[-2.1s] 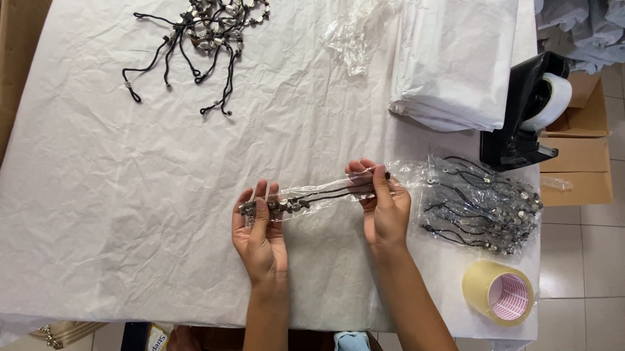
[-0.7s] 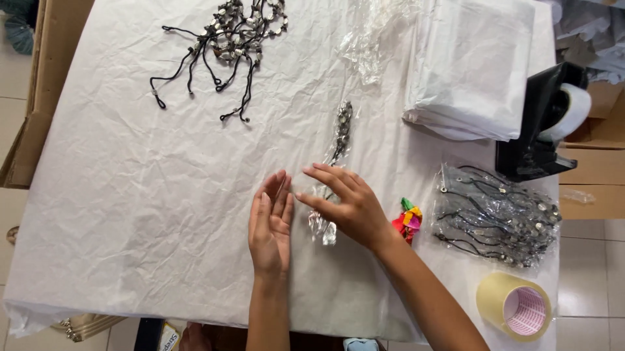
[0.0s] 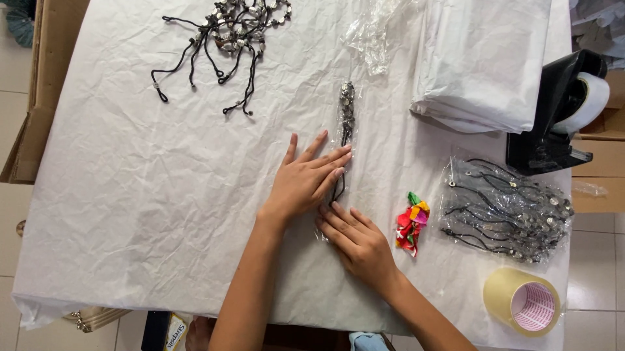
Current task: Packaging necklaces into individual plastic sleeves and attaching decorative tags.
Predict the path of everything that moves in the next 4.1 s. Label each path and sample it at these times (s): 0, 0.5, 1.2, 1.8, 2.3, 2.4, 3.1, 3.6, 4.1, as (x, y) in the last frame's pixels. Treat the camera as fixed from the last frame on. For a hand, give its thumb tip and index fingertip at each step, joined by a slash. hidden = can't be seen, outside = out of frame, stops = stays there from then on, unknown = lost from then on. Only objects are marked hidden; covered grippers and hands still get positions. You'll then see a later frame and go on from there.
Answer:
left hand: (341, 172)/(352, 155) (330, 203)/(340, 178) (324, 209)/(318, 211) (325, 205)/(317, 208) (324, 204)/(324, 195) (323, 205)/(327, 197) (325, 202)/(331, 191) (326, 203)/(334, 192) (327, 209)/(341, 203)
right hand: (328, 238)/(316, 222) (340, 237)/(334, 215) (340, 205)/(342, 205) (341, 206)/(338, 201) (344, 207)/(337, 193) (346, 205)/(343, 188) (345, 207)/(338, 197) (347, 205)/(343, 196) (349, 210)/(349, 205)

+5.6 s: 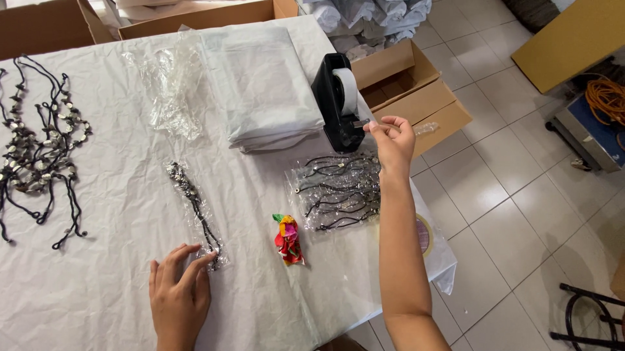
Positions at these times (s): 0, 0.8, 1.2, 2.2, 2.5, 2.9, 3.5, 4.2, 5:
right hand: (371, 122)/(381, 120) (361, 128)/(372, 130) (358, 130)/(371, 132) (362, 133)/(371, 133) (360, 145)/(366, 143) (228, 231)/(222, 226) (202, 237)/(196, 236) (207, 246)/(201, 235) (217, 235)/(218, 223)

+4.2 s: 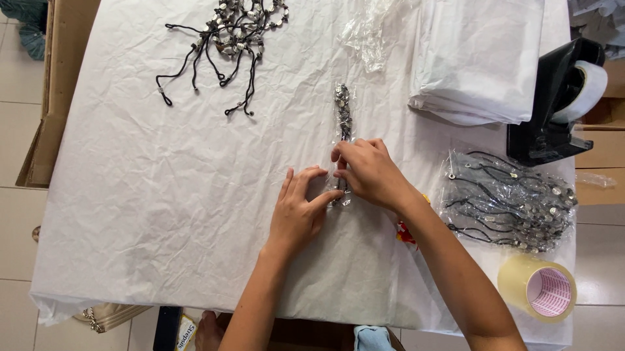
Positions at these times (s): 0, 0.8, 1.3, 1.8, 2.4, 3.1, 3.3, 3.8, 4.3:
necklace in clear plastic sleeve: (344, 139) (344, 144) (344, 144) (345, 143) (371, 169) (405, 182) (459, 192) (528, 187) (538, 183)
left hand: (327, 201)/(341, 194) (327, 200)/(340, 195) (329, 198)/(336, 184) (342, 205)/(336, 198) (341, 232)/(324, 161) (390, 175)/(391, 165) (402, 164)/(414, 165) (475, 175)/(468, 162) (468, 166)/(470, 148)
right hand: (335, 176)/(338, 164) (350, 171)/(358, 161) (361, 169)/(360, 164) (364, 173)/(359, 166) (374, 202)/(358, 193) (448, 209)/(448, 203) (515, 215)/(511, 210) (579, 193)/(588, 199) (584, 196)/(592, 191)

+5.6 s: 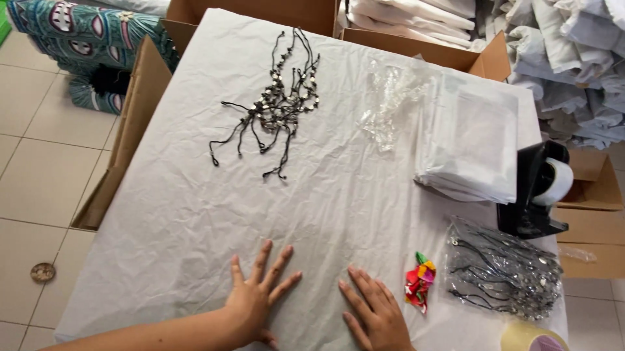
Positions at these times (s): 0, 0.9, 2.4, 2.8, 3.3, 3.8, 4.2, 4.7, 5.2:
black cord necklace with silver beads: hidden hidden (274, 49) (289, 79) (295, 230) (308, 240) (303, 245) (298, 248) (305, 249)
red multicolored cloth scrap: (420, 283) (420, 283) (420, 283) (420, 283) (420, 283) (420, 283) (420, 283) (417, 286) (355, 245)
left hand: (275, 350)/(302, 272) (315, 298)/(318, 272) (326, 297)/(330, 275) (317, 296)/(321, 276) (303, 245)/(301, 210) (267, 246)/(260, 256) (259, 254)/(259, 242) (260, 255)/(259, 229) (328, 281)/(347, 256)
right hand: (346, 312)/(342, 283) (351, 305)/(343, 284) (302, 36)/(288, 20) (307, 28)/(300, 18) (323, 208)/(328, 196) (394, 231)/(401, 230) (383, 247)/(390, 246) (419, 297)/(420, 280) (361, 257)/(357, 247)

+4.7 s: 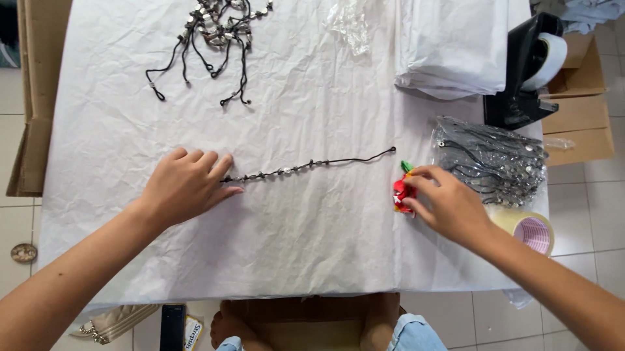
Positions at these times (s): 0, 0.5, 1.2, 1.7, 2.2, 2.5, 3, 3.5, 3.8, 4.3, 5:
red multicolored cloth scrap: (404, 191) (338, 161) (375, 143) (328, 163) (359, 162) (390, 164) (405, 157) (415, 146) (340, 167) (332, 161) (381, 160)
left hand: (236, 187)/(230, 160) (313, 200)/(329, 172) (313, 197)/(327, 169) stops
right hand: (408, 199)/(407, 183) (344, 171)/(339, 160) (373, 149)/(376, 147) (334, 159)/(338, 157) (363, 164)/(364, 155) (398, 168)/(397, 158) (413, 160)/(412, 152) (423, 149)/(417, 139) (350, 169)/(348, 158) (343, 163)/(344, 159) (388, 167)/(385, 163)

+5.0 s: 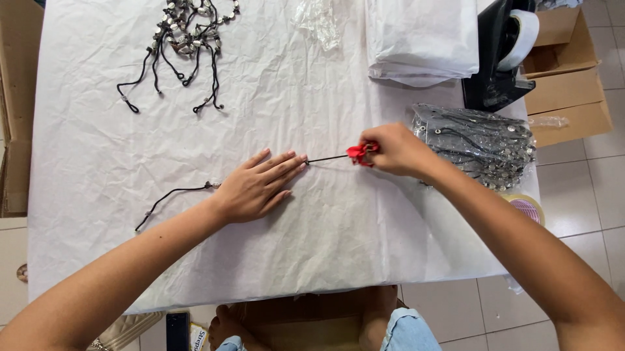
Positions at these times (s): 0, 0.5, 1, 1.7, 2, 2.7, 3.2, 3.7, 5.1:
red multicolored cloth scrap: (361, 153) (379, 154) (382, 154) (373, 150) (374, 149) (374, 146) (374, 149) (374, 152) (315, 161)
left hand: (290, 193)/(305, 168) (290, 193)/(306, 168) (290, 193)/(306, 167) (239, 296)/(230, 307) (242, 296)/(225, 293) (232, 295)/(226, 296) (242, 292)/(229, 295) unknown
right hand: (366, 160)/(363, 156) (382, 157)/(375, 153) (388, 157)/(382, 153) (380, 150)/(373, 148) (377, 150)/(377, 148) (372, 154)/(378, 148) (381, 153)/(377, 147) (384, 153)/(379, 147) (319, 167)/(312, 151)

